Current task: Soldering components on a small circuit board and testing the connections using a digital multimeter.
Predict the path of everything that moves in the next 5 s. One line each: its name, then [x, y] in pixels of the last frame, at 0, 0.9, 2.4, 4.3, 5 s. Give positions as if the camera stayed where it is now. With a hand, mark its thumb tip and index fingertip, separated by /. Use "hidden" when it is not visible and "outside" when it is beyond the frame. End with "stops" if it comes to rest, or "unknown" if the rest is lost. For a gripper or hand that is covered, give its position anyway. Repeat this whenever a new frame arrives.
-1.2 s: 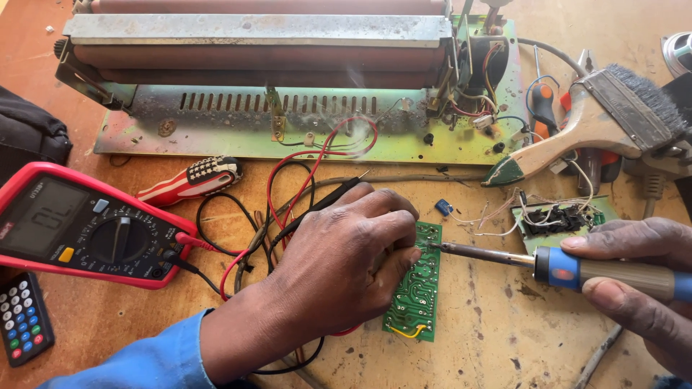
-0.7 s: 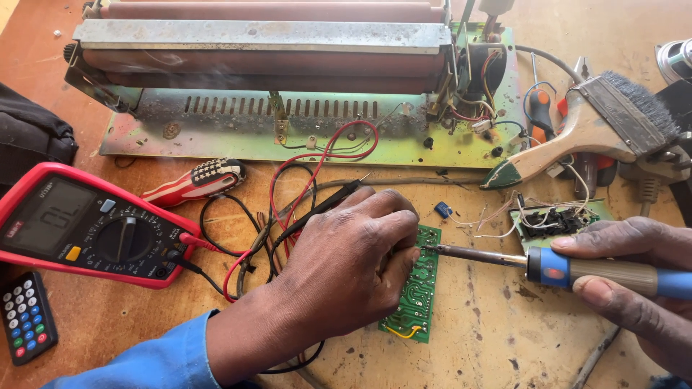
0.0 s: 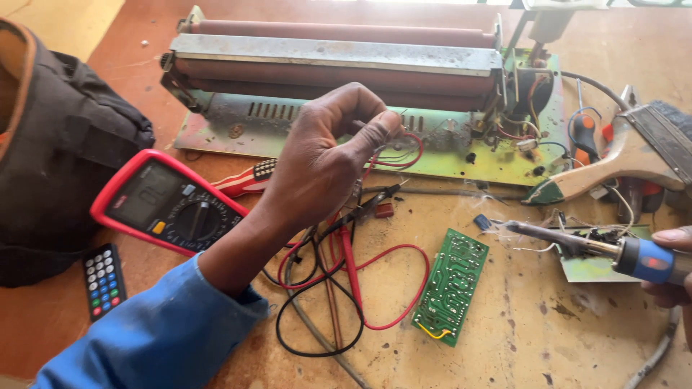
blue-handled soldering iron: [622, 253] [618, 198] [629, 229] [650, 234] [673, 260]
thin solder wire: [362, 178] hidden [406, 244] hidden hidden
left hand: [400, 118]/[388, 140] [447, 305]/[437, 264] [352, 300]/[363, 291] outside/[514, 244] [473, 382]/[491, 222]
right hand: [663, 242]/[640, 262] [662, 186]/[652, 202] [668, 259]/[646, 212] outside/[664, 212] outside

